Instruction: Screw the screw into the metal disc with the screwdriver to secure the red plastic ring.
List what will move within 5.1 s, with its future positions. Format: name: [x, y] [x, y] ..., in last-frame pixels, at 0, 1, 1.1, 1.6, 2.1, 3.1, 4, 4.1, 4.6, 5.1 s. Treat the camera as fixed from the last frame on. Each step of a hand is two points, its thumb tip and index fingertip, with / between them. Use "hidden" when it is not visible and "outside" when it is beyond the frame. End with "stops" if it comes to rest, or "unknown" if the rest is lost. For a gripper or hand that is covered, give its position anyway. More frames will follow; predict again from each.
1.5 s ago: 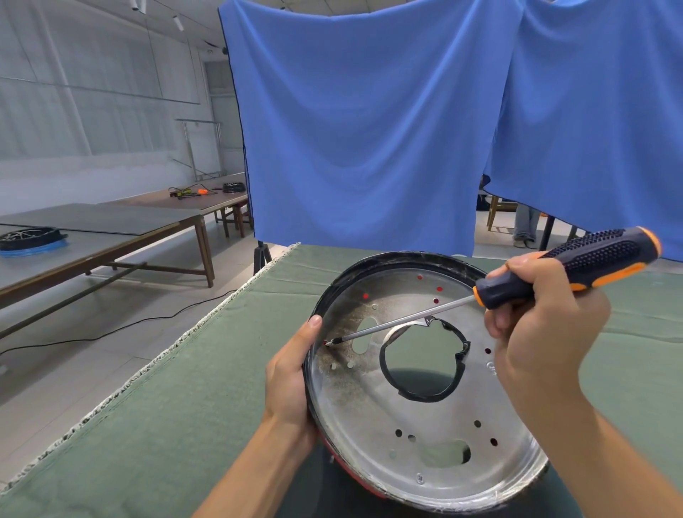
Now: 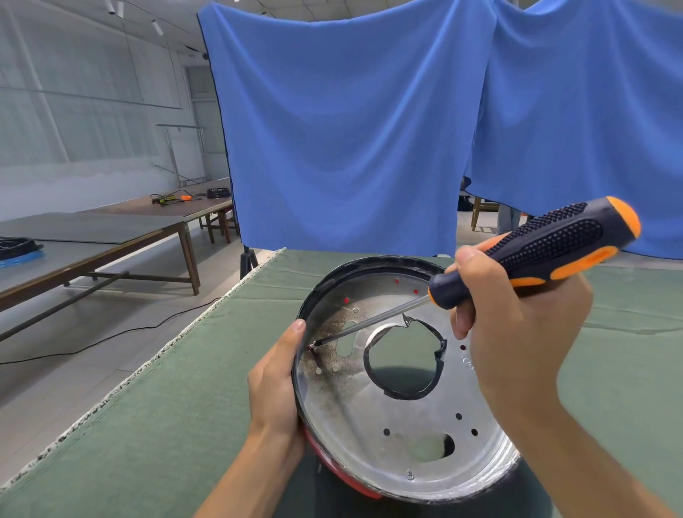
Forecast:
black and orange screwdriver: [457, 287] [469, 284] [469, 284] [460, 287] [370, 252] [356, 245] [360, 242] [363, 242] [357, 248] [355, 249]
metal disc with red plastic ring: [409, 379] [410, 376] [410, 376] [408, 375] [410, 370] [441, 388] stops
small silver screw: [311, 346] [314, 345] [314, 345] [312, 348] [304, 357] [345, 373] stops
left hand: [308, 326]/[328, 324] [310, 326]/[326, 325] [307, 326]/[326, 327] [307, 328]/[319, 332] [309, 327]/[313, 327] [343, 340]/[356, 357] [361, 330]/[370, 334] [362, 331]/[375, 330] [342, 333]/[361, 316] [336, 345]/[350, 322]
right hand: [462, 250]/[455, 275] [480, 247]/[479, 271] [481, 246]/[479, 270] [468, 249]/[470, 272] [328, 197]/[407, 226] [320, 209]/[369, 213] [324, 172]/[344, 163] [336, 179]/[359, 178] [320, 175]/[347, 182] [333, 178]/[354, 183]

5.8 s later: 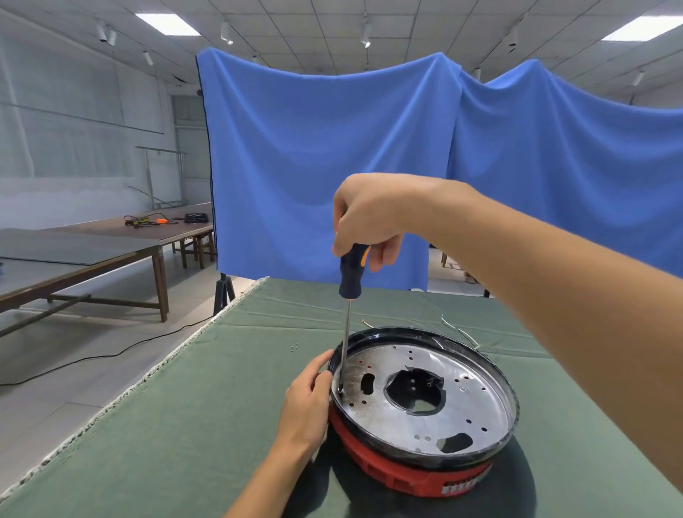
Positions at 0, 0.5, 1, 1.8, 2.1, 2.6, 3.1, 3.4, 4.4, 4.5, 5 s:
black and orange screwdriver: [351, 284] [351, 284] [359, 282] [372, 287] [373, 288] [370, 288] [365, 289] [366, 290] [372, 295] [368, 293] [374, 295]
right hand: [340, 244]/[351, 242] [331, 232]/[357, 232] [337, 241]/[364, 231] [360, 242]/[382, 240] [364, 242]/[387, 238] [355, 236]/[391, 230] [346, 235]/[383, 227] [352, 258]/[376, 244] [370, 235]/[390, 246] [355, 243]/[380, 256] [384, 240]/[397, 249]

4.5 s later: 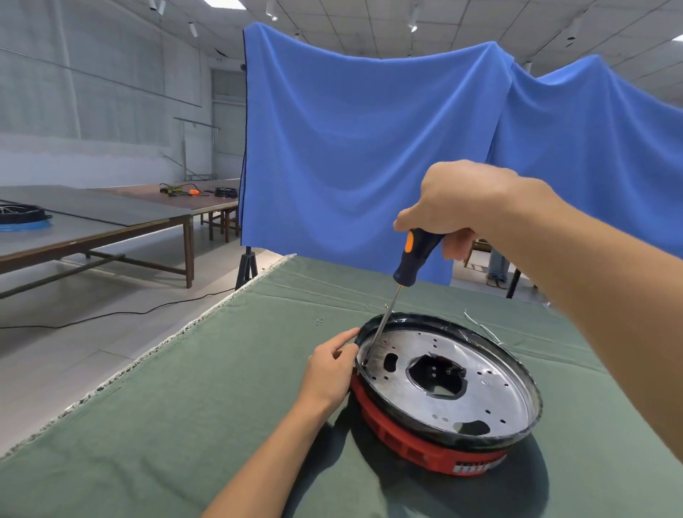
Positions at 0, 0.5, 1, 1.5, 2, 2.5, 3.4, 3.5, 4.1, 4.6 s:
black and orange screwdriver: [408, 271] [413, 274] [433, 277] [412, 309] [413, 317] [413, 321] [403, 351] [404, 350] [405, 353] [421, 343]
small silver screw: hidden hidden hidden hidden hidden hidden [280, 327] [282, 327] [282, 323] [295, 313]
left hand: [355, 349]/[364, 331] [357, 348]/[371, 334] [358, 347]/[363, 337] [323, 331]/[329, 329] [318, 315]/[315, 319] [303, 313]/[308, 313] [280, 324]/[288, 317] [283, 325]/[292, 319] [281, 321]/[292, 317] [295, 309]/[307, 307]
right hand: [400, 223]/[424, 237] [429, 222]/[441, 232] [463, 270]/[461, 277] [432, 319]/[418, 318] [428, 332]/[417, 329] [427, 335]/[416, 326] [417, 348]/[408, 339] [418, 349]/[408, 339] [420, 351]/[406, 354] [440, 339]/[424, 350]

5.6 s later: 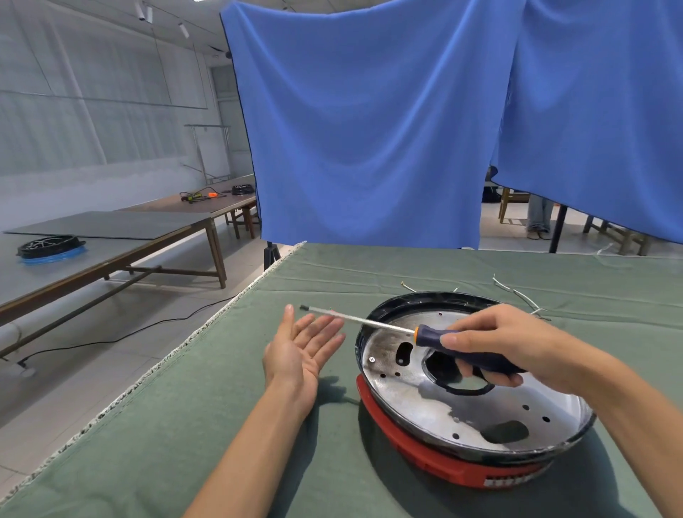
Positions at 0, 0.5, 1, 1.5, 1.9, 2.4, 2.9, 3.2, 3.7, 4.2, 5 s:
black and orange screwdriver: [430, 337] [473, 281] [474, 259] [443, 258] [421, 273] [412, 288] [425, 273] [421, 284] [417, 290] [411, 294] [399, 299]
metal disc with red plastic ring: [470, 386] [470, 388] [437, 340] [429, 313] [488, 333] [469, 338] [442, 311] [474, 330] [465, 331] [459, 323] [454, 325]
small silver screw: [371, 360] [375, 358] [349, 353] [368, 369] [414, 384] [414, 398] [447, 400] [474, 424] hidden hidden hidden
small silver screw: [298, 307] [375, 203] [379, 155] [372, 118] [373, 143] [329, 154] [352, 125] [365, 147] [343, 148] [328, 154] [311, 166]
left hand: [295, 305]/[316, 315] [382, 312]/[384, 348] [356, 351]/[354, 335] [347, 327]/[345, 308] [400, 348]/[402, 326] [384, 278]/[392, 296] [340, 341]/[352, 346] [373, 358]/[380, 333] [358, 309]/[386, 300] [356, 306]/[364, 302] [353, 324]/[368, 321]
right hand: [436, 343]/[447, 363] [477, 286]/[476, 303] [479, 272]/[475, 282] [442, 268]/[440, 271] [418, 281]/[418, 289] [412, 303]/[410, 298] [421, 288]/[425, 290] [415, 298]/[420, 292] [414, 308]/[417, 300] [408, 313]/[413, 303] [395, 317]/[401, 305]

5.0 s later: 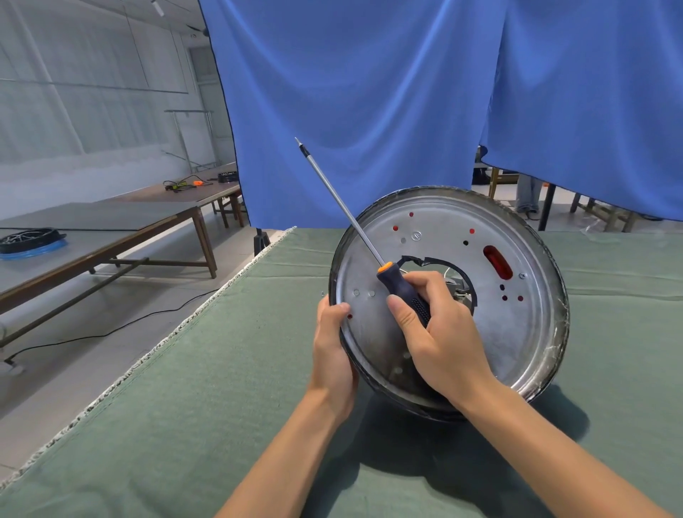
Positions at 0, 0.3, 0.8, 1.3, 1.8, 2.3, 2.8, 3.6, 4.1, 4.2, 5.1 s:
black and orange screwdriver: [393, 278] [394, 273] [420, 300] [416, 302] [406, 312] [401, 314] [405, 333] [341, 321] [338, 326] [341, 322] [339, 307]
metal disc with red plastic ring: [448, 302] [370, 265] [332, 271] [324, 253] [330, 248] [331, 247] [360, 254] [348, 256] stops
small silver screw: hidden hidden [380, 325] [382, 307] [385, 288] [386, 285] hidden hidden hidden hidden hidden
small silver screw: [297, 140] [279, 144] [277, 273] [293, 283] [288, 298] [288, 296] [325, 306] [281, 335] [270, 338] [271, 335] [273, 331]
left hand: [346, 305]/[361, 302] [296, 294]/[328, 285] [253, 288]/[271, 289] [277, 287]/[269, 270] [284, 296]/[283, 276] [284, 293]/[279, 270] [313, 299]/[306, 275] [309, 320]/[312, 307] [307, 310]/[306, 290] [306, 304]/[303, 285] [312, 303]/[304, 280]
right hand: [389, 296]/[395, 284] [396, 296]/[396, 279] [421, 309]/[420, 306] [423, 303]/[426, 309] [415, 314]/[438, 319] [419, 315]/[448, 320] [399, 334]/[400, 296] [320, 277]/[377, 277] [324, 293]/[380, 277] [343, 302]/[360, 250] [323, 276]/[359, 240]

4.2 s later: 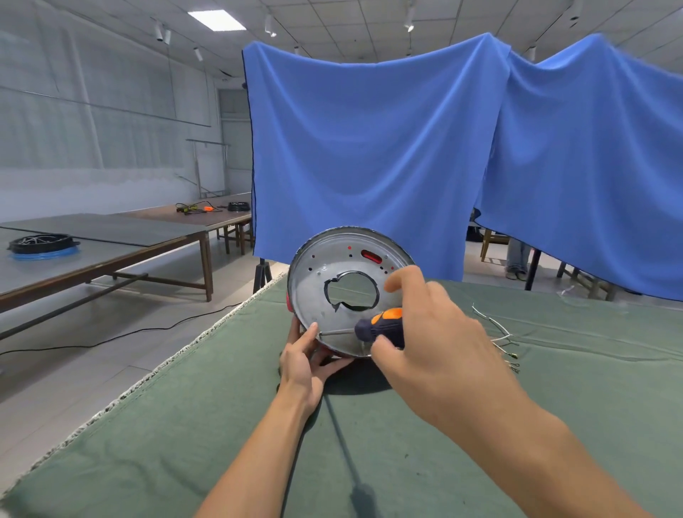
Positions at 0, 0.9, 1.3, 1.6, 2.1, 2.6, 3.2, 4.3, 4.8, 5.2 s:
black and orange screwdriver: [367, 330] [367, 319] [364, 321] [365, 322] [361, 322] [361, 319] [366, 317] [374, 301] stops
right hand: [370, 316]/[384, 283] [359, 297]/[385, 276] [360, 292]/[383, 276] [362, 290]/[390, 280] [366, 302]/[376, 281] [362, 296]/[386, 275] [369, 288]/[396, 277] [377, 263]/[396, 265] [375, 270]/[397, 263] [376, 271]/[398, 266]

